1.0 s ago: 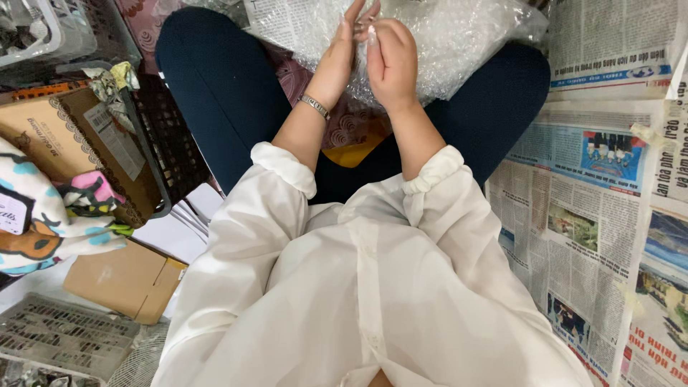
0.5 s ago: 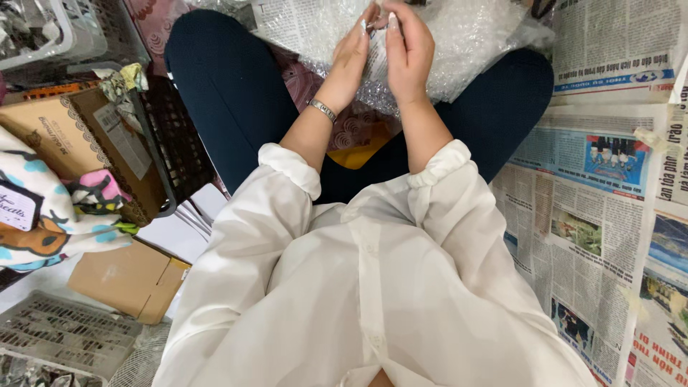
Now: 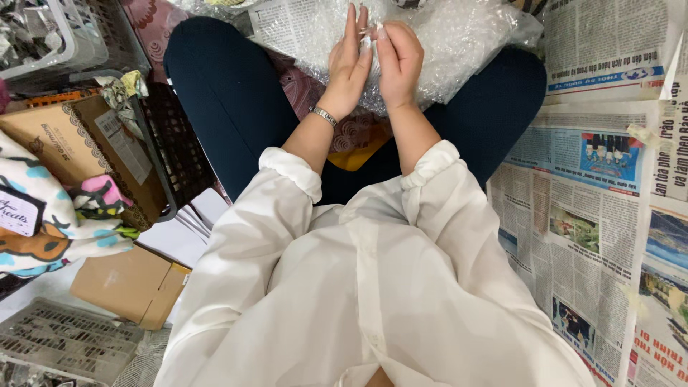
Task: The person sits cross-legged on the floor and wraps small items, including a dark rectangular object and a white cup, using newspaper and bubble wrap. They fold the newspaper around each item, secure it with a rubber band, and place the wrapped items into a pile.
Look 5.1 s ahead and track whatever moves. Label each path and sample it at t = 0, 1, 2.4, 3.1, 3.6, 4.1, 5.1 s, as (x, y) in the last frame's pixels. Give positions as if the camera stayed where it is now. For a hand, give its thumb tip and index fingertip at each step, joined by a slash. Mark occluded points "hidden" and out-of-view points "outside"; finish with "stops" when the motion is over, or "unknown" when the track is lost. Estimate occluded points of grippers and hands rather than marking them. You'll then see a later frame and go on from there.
newspaper-wrapped bundle with blue lettering: (371, 45) (420, 73) hidden outside stops
left hand: (368, 53)/(351, 10) (414, 109)/(396, 41) unknown
right hand: (382, 37)/(375, 36) (456, 45)/(436, 44) (397, 53)/(398, 36) (358, 47)/(362, 41) (354, 41)/(355, 38) (354, 29)/(355, 21) (401, 64)/(384, 75)

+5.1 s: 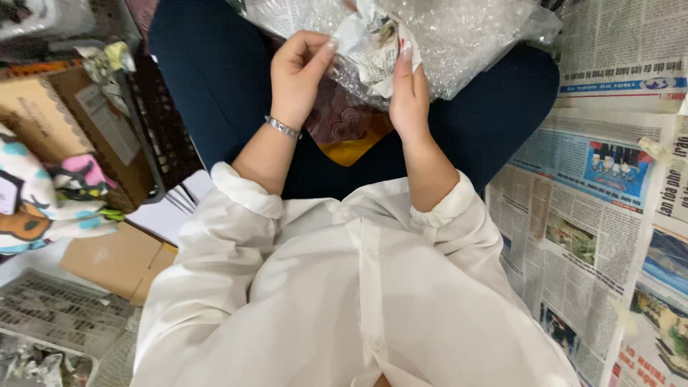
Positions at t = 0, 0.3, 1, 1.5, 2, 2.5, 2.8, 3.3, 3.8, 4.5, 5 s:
crumpled newspaper sheet with red masthead: (374, 45) (335, 60) (380, 52) (365, 54) (362, 80) (351, 78) (370, 73) (374, 79) (381, 84) (382, 115) (379, 93)
left hand: (332, 51)/(335, 47) (349, 81)/(346, 62) (339, 67)/(308, 29) (348, 74)/(325, 27) (360, 90)/(356, 37) (340, 97)/(353, 58) (318, 52)/(329, 45) (297, 35)/(306, 29) (299, 33)/(297, 31) (361, 105)/(366, 62) (339, 54)/(340, 59)
right hand: (408, 58)/(390, 68) (353, 83)/(349, 48) (403, 55)/(406, 31) (397, 66)/(387, 52) (369, 80)/(397, 37) (378, 72)/(384, 60) (413, 57)/(406, 45) (452, 43)/(449, 36) (476, 44)/(468, 40) (420, 83)/(415, 79) (436, 58)/(428, 59)

